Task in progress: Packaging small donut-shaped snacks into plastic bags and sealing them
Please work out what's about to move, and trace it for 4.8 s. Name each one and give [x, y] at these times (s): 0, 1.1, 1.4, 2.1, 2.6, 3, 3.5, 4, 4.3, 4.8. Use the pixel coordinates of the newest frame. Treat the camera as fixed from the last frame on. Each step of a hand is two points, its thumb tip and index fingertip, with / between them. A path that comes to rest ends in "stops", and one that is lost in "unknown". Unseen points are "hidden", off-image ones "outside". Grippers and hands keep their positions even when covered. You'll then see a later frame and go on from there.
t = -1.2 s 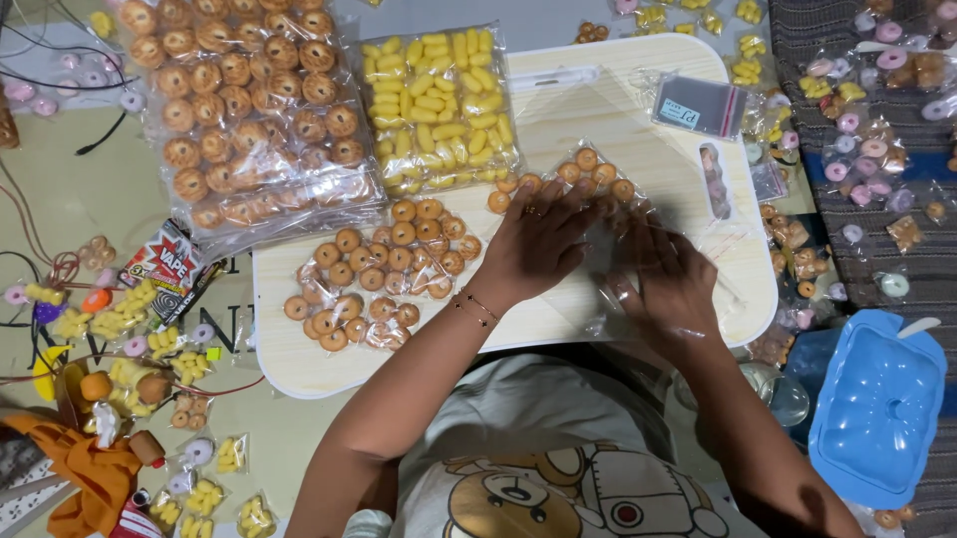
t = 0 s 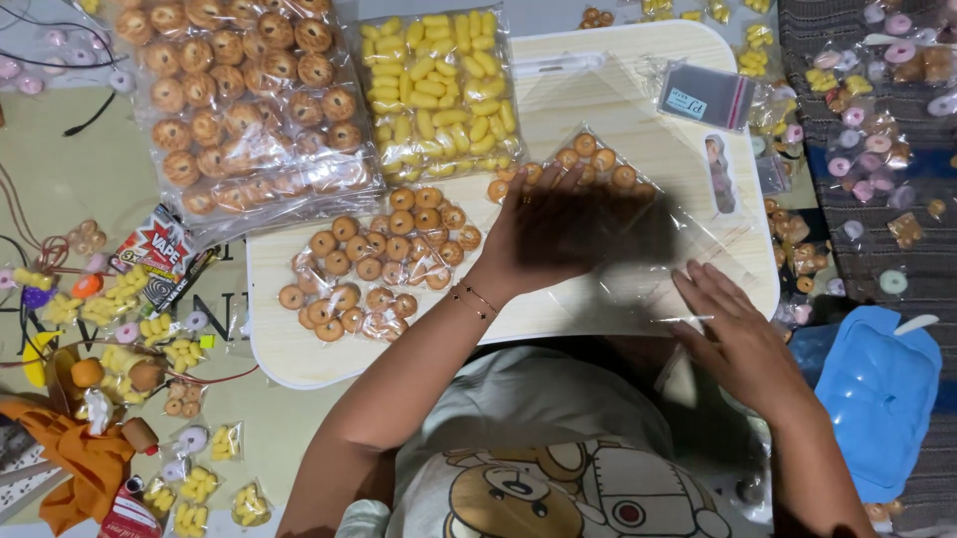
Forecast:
small clear packet of four brown donut snacks: hidden [518, 222] [517, 226] [530, 245] [542, 262] [558, 282] [569, 287] [712, 265] [787, 268] [771, 265]
left hand: [601, 257]/[600, 188] [567, 342]/[558, 289] [567, 334]/[565, 284] [552, 301]/[554, 271] [540, 276]/[552, 283] [564, 301]/[564, 296] [568, 298]/[563, 282] [644, 306]/[651, 277] [658, 321]/[671, 277] [652, 305]/[659, 273]
right hand: [680, 332]/[676, 278] [559, 210]/[554, 203] [526, 208]/[532, 198] [594, 260]/[595, 250] [608, 263]/[603, 256] [582, 281]/[579, 279] [579, 288]/[572, 274] [733, 276]/[736, 236] [804, 281]/[842, 249] [807, 272]/[811, 266]

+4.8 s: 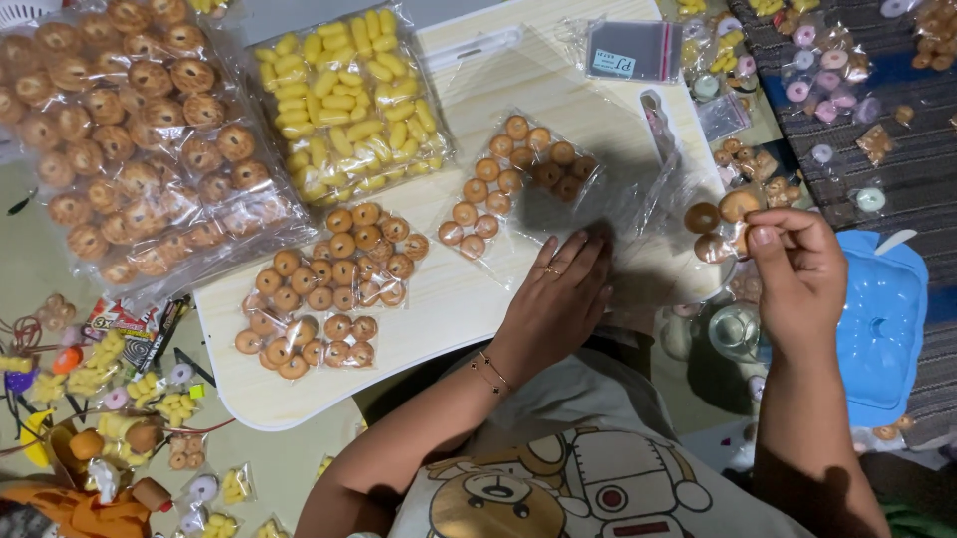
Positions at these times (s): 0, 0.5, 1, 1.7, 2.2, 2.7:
small clear packet of four brown donut snacks: [722, 226] [656, 275] [635, 267] [593, 259] [566, 253] [554, 250]
left hand: [607, 290]/[609, 255] [594, 280]/[606, 244] [605, 282]/[608, 235] [537, 220]/[534, 176] stops
right hand: [758, 227]/[761, 220] [688, 281]/[674, 269] [642, 307]/[638, 261] [606, 291]/[591, 254] [563, 307]/[547, 265] [562, 273]/[554, 261]

